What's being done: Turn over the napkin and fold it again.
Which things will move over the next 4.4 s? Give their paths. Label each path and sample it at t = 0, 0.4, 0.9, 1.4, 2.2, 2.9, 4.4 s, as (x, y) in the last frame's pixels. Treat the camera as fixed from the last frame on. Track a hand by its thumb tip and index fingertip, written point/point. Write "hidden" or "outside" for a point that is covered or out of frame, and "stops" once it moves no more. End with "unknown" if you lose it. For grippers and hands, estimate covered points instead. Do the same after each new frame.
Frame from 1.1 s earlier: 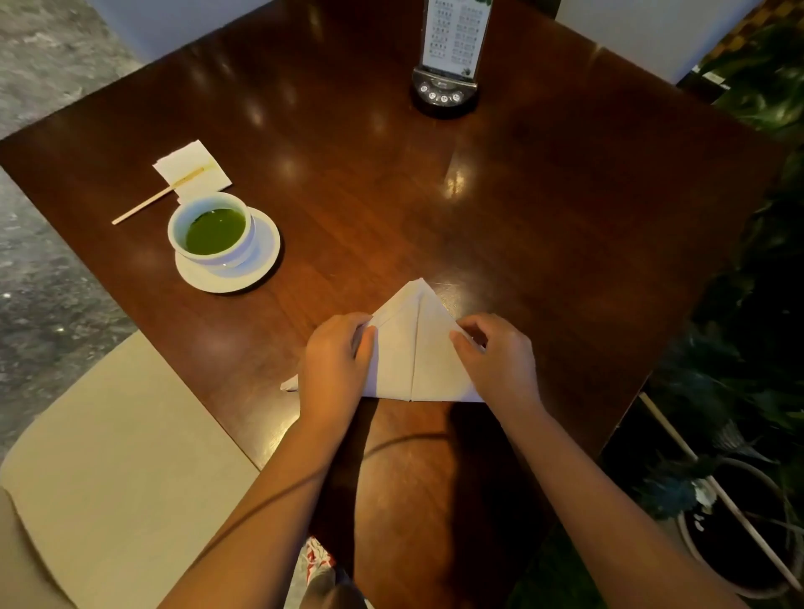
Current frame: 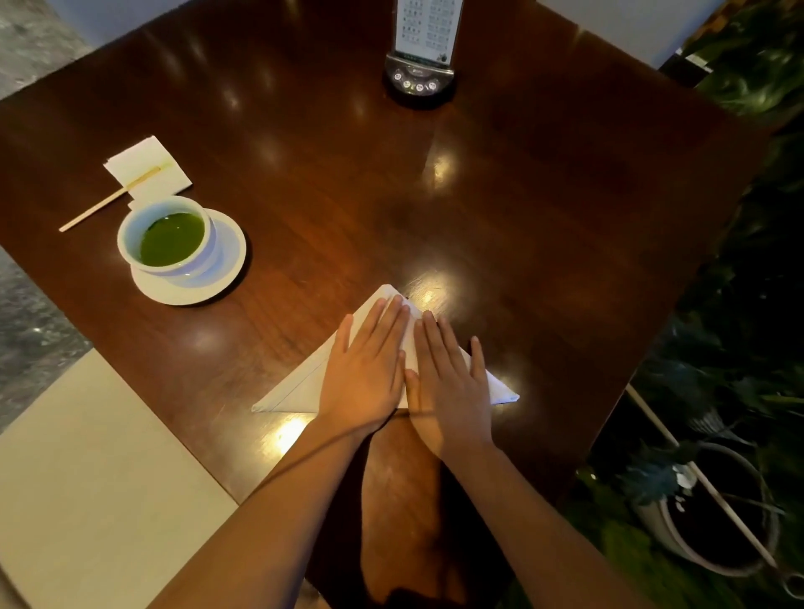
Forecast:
white folded cloth napkin: (391, 362) (392, 360) (382, 372) (382, 371) (396, 366) (373, 376) (354, 378)
left hand: (404, 348)/(404, 308) (386, 353)/(371, 308) (325, 387)/(308, 342) (348, 292)/(372, 330) (351, 268)/(382, 318) (375, 309)/(375, 325) (345, 396)/(328, 349)
right hand: (414, 370)/(427, 325) (461, 375)/(477, 333) (458, 375)/(471, 330) (463, 390)/(499, 364) (489, 345)/(501, 338) (406, 371)/(422, 364) (373, 366)/(359, 325)

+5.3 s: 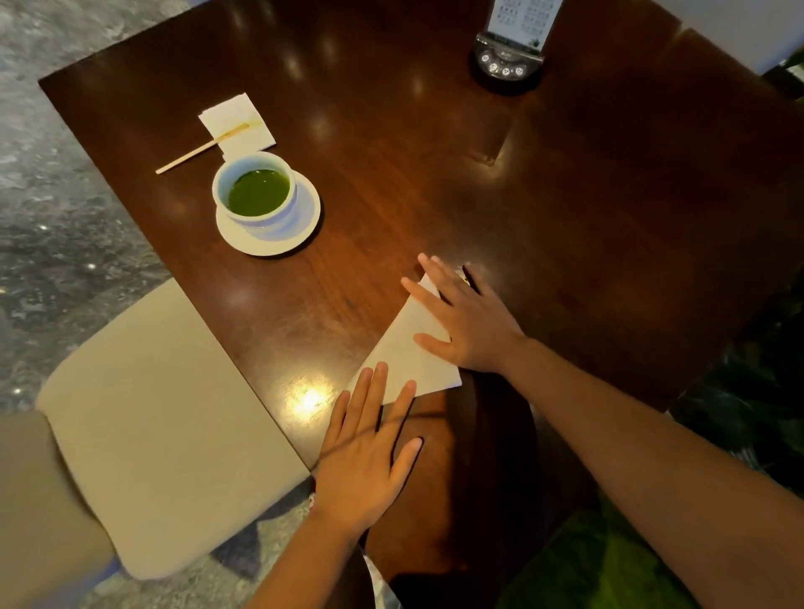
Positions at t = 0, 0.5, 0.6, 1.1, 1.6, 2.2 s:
white folded cloth napkin: (410, 357) (410, 371) (407, 368) (390, 363) (332, 297) (322, 284)
left hand: (416, 429)/(405, 378) (417, 442)/(409, 390) (433, 443)/(424, 389) (403, 430)/(399, 379) (339, 346)/(337, 309) (331, 332)/(328, 300)
right hand: (415, 331)/(408, 274) (436, 394)/(415, 347) (438, 398)/(416, 353) (415, 388)/(402, 346) (346, 326)/(345, 286) (338, 320)/(337, 277)

